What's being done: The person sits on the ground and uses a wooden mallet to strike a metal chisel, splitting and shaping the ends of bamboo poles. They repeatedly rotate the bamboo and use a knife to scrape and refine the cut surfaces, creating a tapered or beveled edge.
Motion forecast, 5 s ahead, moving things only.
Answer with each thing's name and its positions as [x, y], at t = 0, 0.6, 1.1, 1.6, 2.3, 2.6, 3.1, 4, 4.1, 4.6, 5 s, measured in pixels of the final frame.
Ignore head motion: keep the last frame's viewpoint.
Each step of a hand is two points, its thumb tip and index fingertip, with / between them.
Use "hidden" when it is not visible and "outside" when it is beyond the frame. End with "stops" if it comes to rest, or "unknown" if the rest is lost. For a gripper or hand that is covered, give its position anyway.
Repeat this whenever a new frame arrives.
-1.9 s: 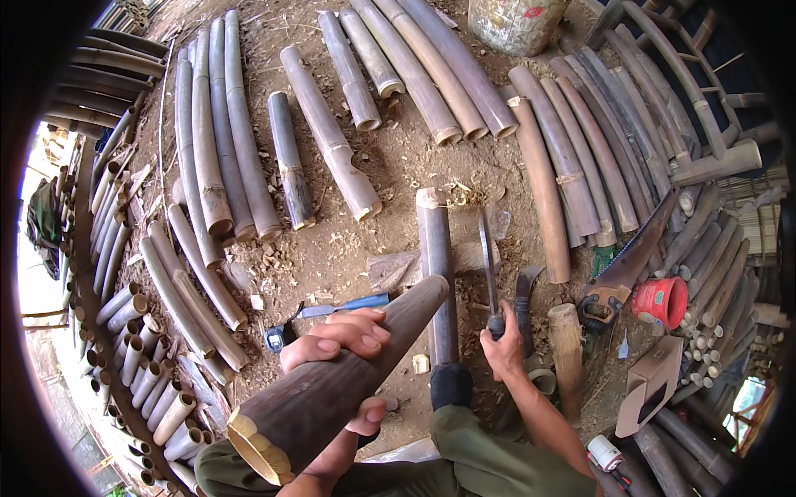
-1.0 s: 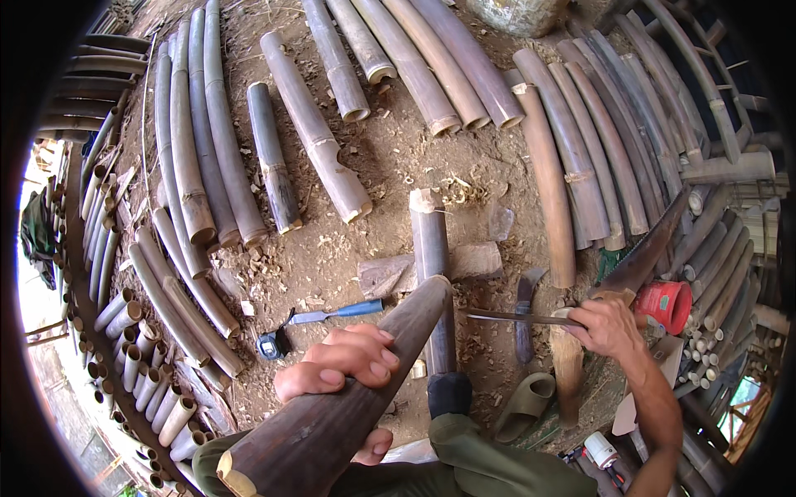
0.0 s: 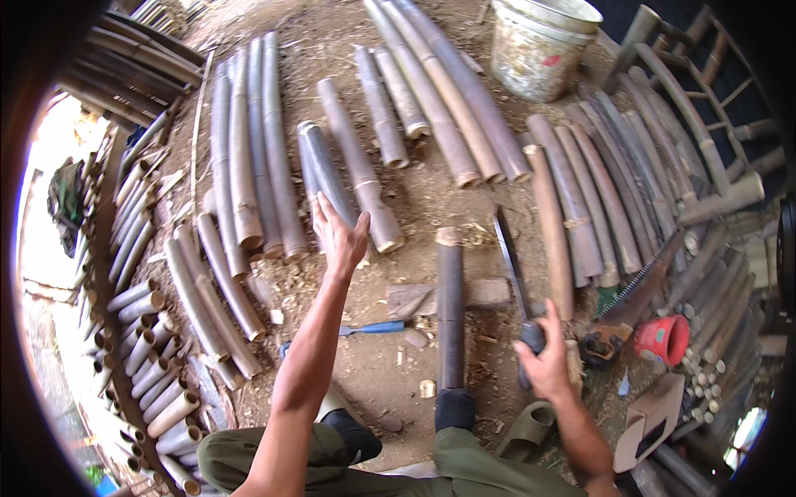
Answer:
short dark bamboo piece: [326, 174] [345, 194] stops
machete with black-wrapped handle: [517, 292] [374, 218] [394, 286] [396, 289] [391, 288] [393, 288] [393, 289] [391, 336] [389, 336] [390, 336] [386, 328]
frayed wooden mallet: [572, 363] [566, 381] [608, 365] [595, 299] [605, 200] [536, 190] [593, 188] [561, 279] [559, 280] [532, 283] [459, 364]
left hand: [362, 214]/[318, 193] [380, 266]/[376, 265] [381, 296]/[350, 292] [382, 297]/[352, 293] [380, 298]/[352, 299] [379, 294]/[348, 295] [378, 297]/[345, 297] [366, 345]/[359, 337] [364, 343]/[357, 336] [362, 343]/[356, 337] [358, 331]/[351, 331]
right hand: [517, 346]/[549, 301] [554, 409]/[583, 394] [612, 401]/[591, 375] [593, 366]/[574, 320] [554, 243]/[605, 196] [538, 257]/[571, 197] [547, 228]/[595, 187] [546, 346]/[567, 293] [544, 347]/[566, 291] [525, 356]/[552, 291] [499, 357]/[480, 333]

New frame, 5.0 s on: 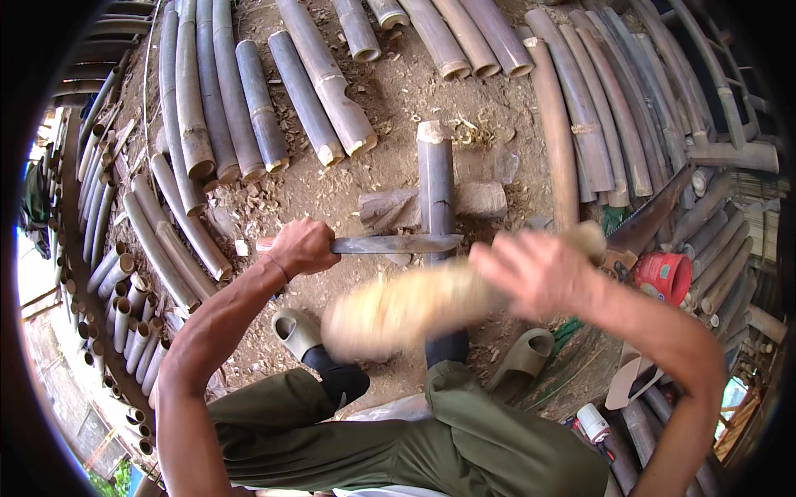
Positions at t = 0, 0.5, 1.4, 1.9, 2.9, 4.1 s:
machete with black-wrapped handle: [363, 245] [372, 243] [371, 237] [372, 229] [370, 186] [371, 198]
frayed wooden mallet: [454, 293] [472, 362] [436, 370] [501, 250] [612, 208] [500, 140]
left hand: [331, 252]/[324, 253] [343, 246]/[330, 250] [341, 241]/[330, 240] [343, 243]/[333, 237] [355, 196]/[310, 199] [353, 208]/[312, 209]
right hand: [501, 282]/[479, 253] [499, 315]/[484, 313] [490, 342]/[470, 317] [533, 258]/[525, 220] [596, 301]/[605, 241] [493, 216]/[525, 141]

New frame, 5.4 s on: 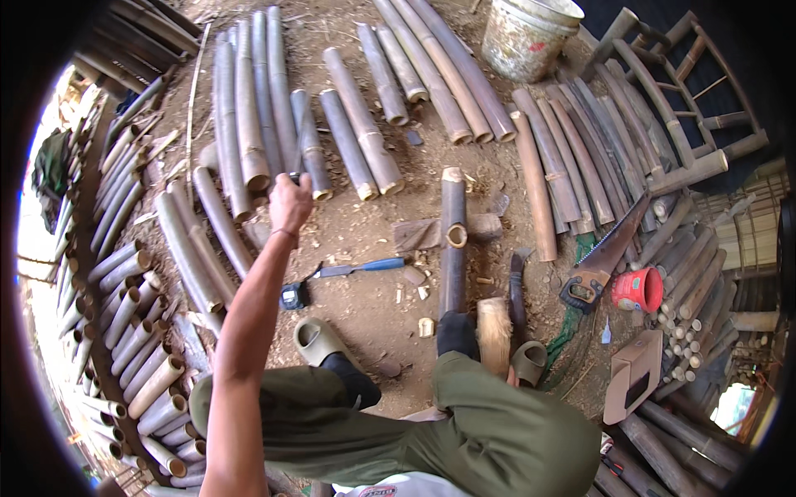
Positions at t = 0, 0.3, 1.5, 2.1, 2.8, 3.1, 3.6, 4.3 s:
machete with black-wrapped handle: [295, 178] [317, 167] [338, 149] stops
frayed wooden mallet: [494, 340] [480, 322] stops
short curved carving knife: [517, 290] [517, 290] [505, 273] [470, 294] [485, 257] [446, 307] [449, 241] [461, 302]
left hand: [307, 171]/[288, 183] [324, 198]/[301, 194] [474, 260]/[496, 264] [469, 266]/[466, 289] [469, 253]/[482, 267] [438, 335]/[424, 316] [434, 225]/[430, 223] [466, 330]/[450, 314]
right hand: [483, 383]/[512, 361] [513, 318]/[532, 300] [500, 272]/[496, 255] [470, 289]/[470, 268] [475, 250]/[481, 253] [446, 276]/[442, 293] [462, 234]/[448, 228] [460, 268]/[450, 285]

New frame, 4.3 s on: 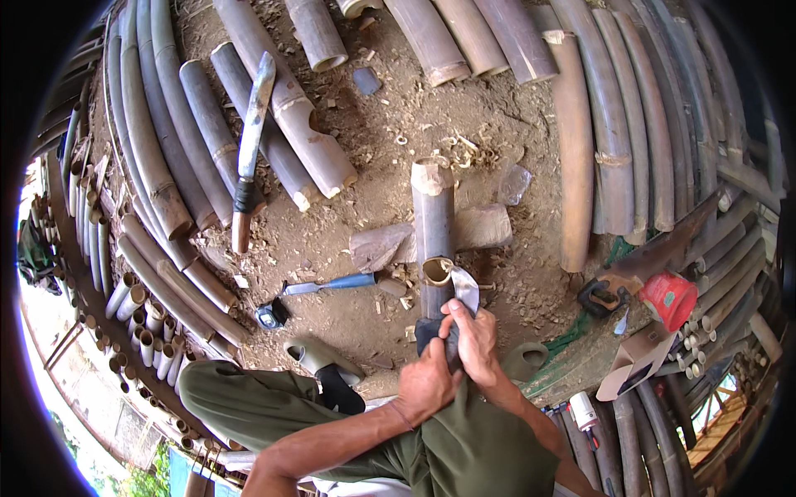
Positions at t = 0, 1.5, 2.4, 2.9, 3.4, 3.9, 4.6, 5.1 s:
short curved carving knife: [456, 323] [455, 323] [413, 319] [486, 304] [468, 281] [484, 241] [440, 320] [505, 312]
left hand: [454, 370]/[438, 352] [453, 365]/[440, 328] [408, 356]/[376, 336] [484, 284]/[483, 307] [449, 267]/[468, 273] [435, 270]/[466, 255] [446, 307]/[437, 314] [474, 291]/[500, 284]
right hand: [453, 301]/[441, 313] [446, 312]/[440, 328] [415, 326]/[408, 303] [484, 320]/[485, 293] [472, 290]/[477, 278] [458, 276]/[469, 276] [435, 333]/[446, 313] [497, 319]/[499, 296]

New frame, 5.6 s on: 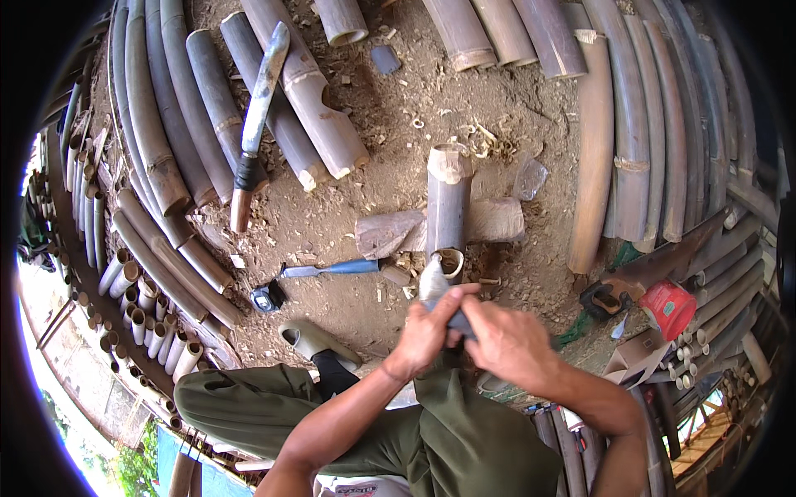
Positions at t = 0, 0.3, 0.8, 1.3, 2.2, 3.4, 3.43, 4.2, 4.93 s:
short curved carving knife: [458, 316] [471, 314] [470, 305] [495, 225] [400, 285] [406, 321] [394, 316] [392, 315] [398, 298]
left hand: [456, 288]/[475, 293] [464, 287]/[483, 301] [473, 286]/[475, 303] [432, 250]/[465, 265] [365, 298]/[359, 283] [375, 330]/[372, 318] [370, 326]/[369, 313] [360, 328]/[363, 313] [387, 323]/[380, 301]
right hand: [472, 340]/[470, 306] [480, 327]/[483, 304] [467, 321]/[475, 293] [470, 265]/[478, 264] [438, 267]/[413, 267] [430, 295]/[412, 295] [428, 296]/[409, 296] [429, 304]/[409, 303] [400, 288]/[395, 291]

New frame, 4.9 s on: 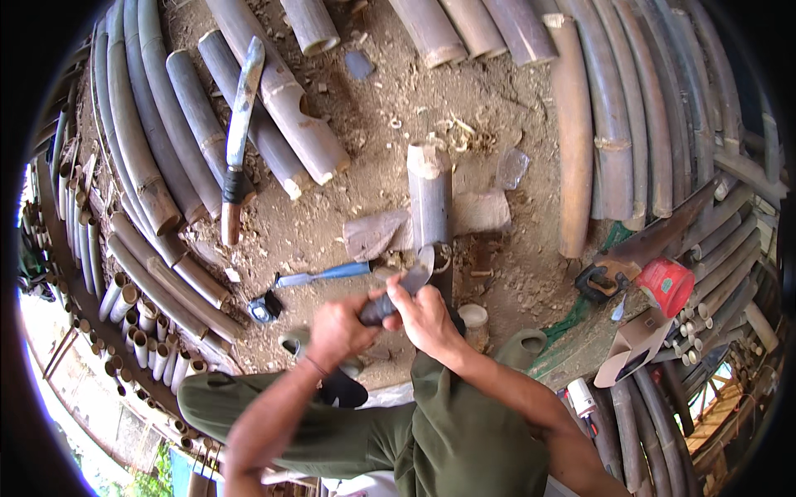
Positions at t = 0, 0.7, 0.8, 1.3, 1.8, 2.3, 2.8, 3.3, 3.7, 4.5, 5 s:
short curved carving knife: [392, 297] [410, 320] [450, 317] [486, 287] [491, 228] [473, 303] [438, 313] [483, 308] [444, 313] [494, 239] [469, 313]
left hand: [383, 322]/[375, 302] [405, 355]/[374, 336] [442, 375]/[404, 343] [484, 272]/[487, 290] [431, 253]/[453, 259] [469, 290]/[486, 303] [436, 293]/[433, 296] [466, 285]/[489, 283] [444, 291]/[441, 309] [436, 254]/[464, 267] [450, 372]/[446, 323]
right hand: [393, 287]/[389, 290] [425, 311]/[409, 300] [450, 316]/[438, 294] [484, 304]/[483, 277] [463, 274]/[475, 274] [480, 320]/[478, 296] [426, 328]/[437, 299] [495, 321]/[492, 295] [437, 331]/[442, 304] [473, 268]/[479, 265] [457, 305]/[452, 313]

